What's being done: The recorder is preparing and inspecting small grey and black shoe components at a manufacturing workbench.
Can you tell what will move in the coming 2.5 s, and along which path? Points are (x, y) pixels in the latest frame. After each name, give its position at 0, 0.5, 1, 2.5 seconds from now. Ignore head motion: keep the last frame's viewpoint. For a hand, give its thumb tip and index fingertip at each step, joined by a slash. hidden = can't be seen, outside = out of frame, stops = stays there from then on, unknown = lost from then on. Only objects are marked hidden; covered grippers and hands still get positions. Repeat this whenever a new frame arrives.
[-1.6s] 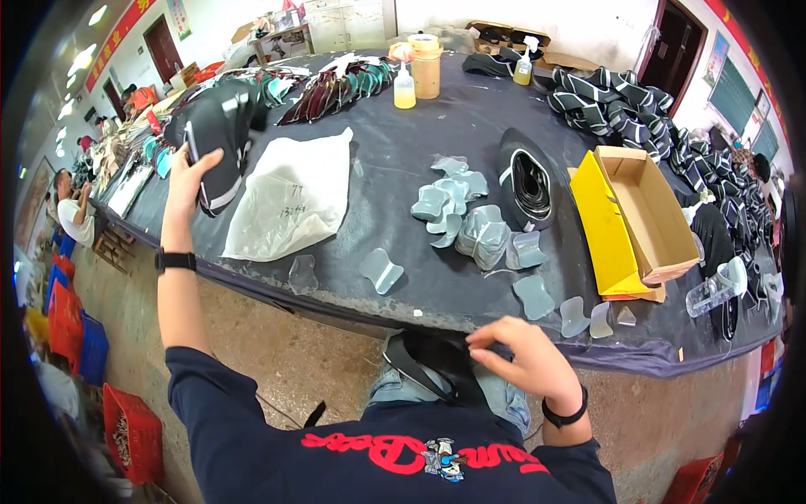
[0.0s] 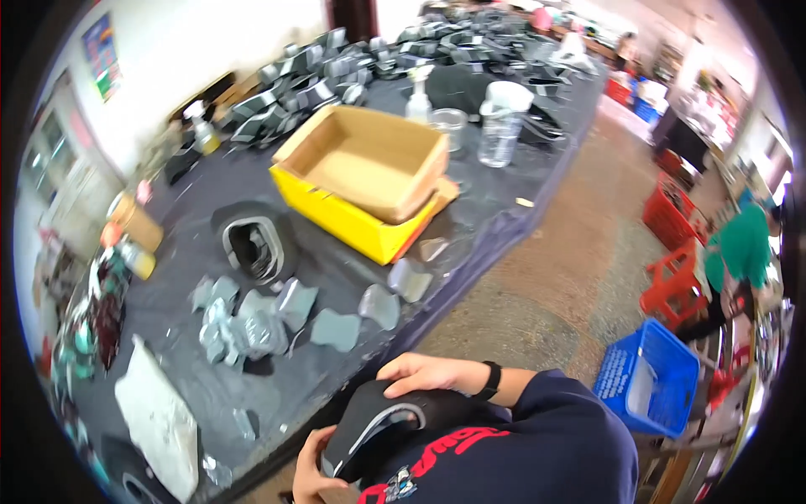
black shoe upper with grey lining: (384, 423) (331, 453) (306, 443) (338, 457)
left hand: (355, 484)/(335, 430) (273, 492)/(303, 474) (348, 454)/(329, 420) (364, 457)/(364, 458)
right hand: (387, 397)/(379, 401) (367, 404)/(368, 402) (367, 404)/(360, 387) (350, 429)/(357, 428)

